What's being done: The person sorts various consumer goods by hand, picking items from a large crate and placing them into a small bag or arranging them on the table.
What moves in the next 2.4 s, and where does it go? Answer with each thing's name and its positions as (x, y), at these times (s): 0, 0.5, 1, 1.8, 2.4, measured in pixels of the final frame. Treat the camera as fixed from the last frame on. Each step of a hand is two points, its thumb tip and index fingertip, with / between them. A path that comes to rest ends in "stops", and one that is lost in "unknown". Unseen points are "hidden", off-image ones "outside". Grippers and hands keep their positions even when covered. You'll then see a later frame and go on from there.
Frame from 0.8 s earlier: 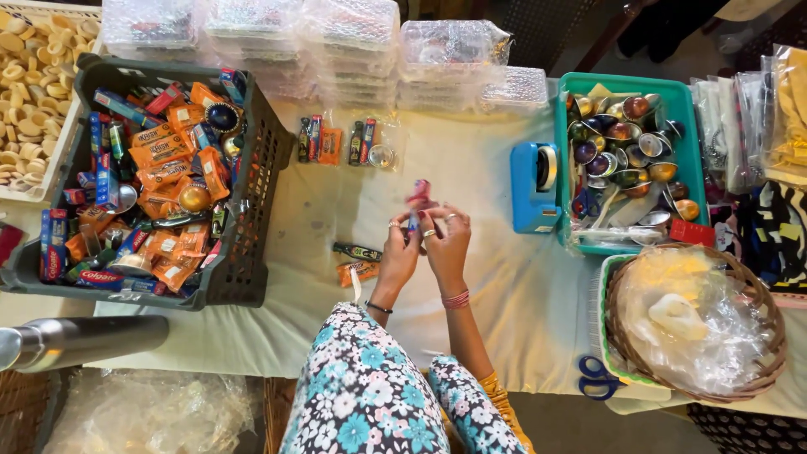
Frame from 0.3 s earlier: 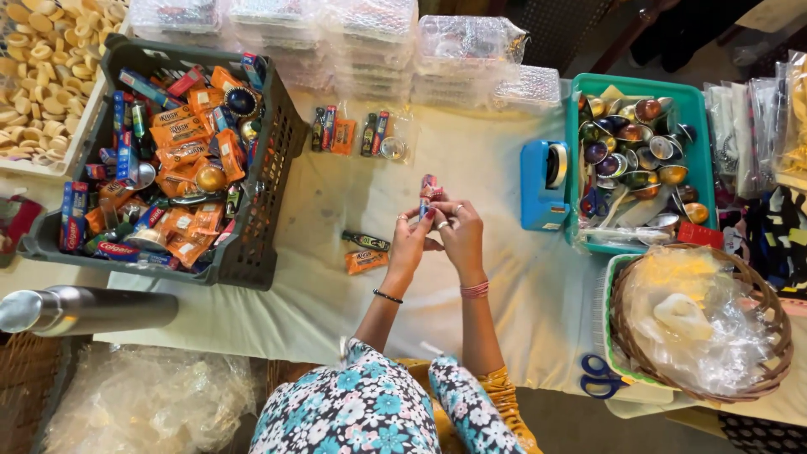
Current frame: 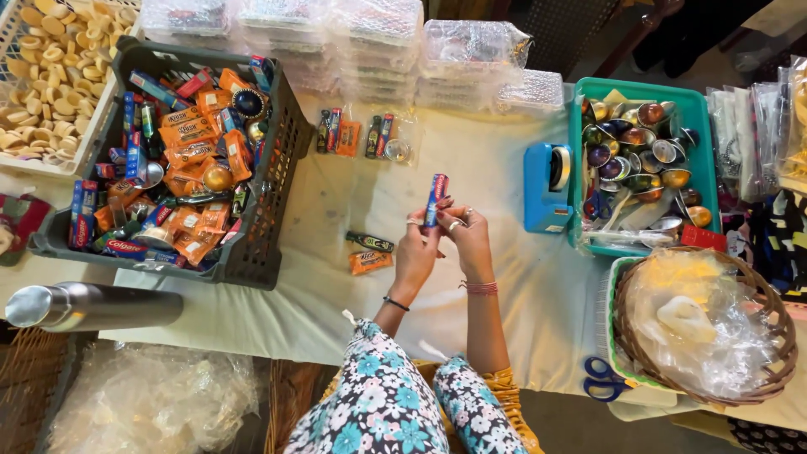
small red and blue toothpaste box: (435, 203) (443, 209) (450, 212) (467, 209) (452, 189)
left hand: (439, 226)/(427, 212) (449, 234)/(434, 216) (447, 244)/(439, 220) (452, 217)/(444, 232) (443, 202)/(429, 227)
right hand: (444, 213)/(443, 212) (449, 209)/(461, 200) (461, 204)/(454, 200) (481, 201)/(460, 193) (457, 200)/(440, 193)

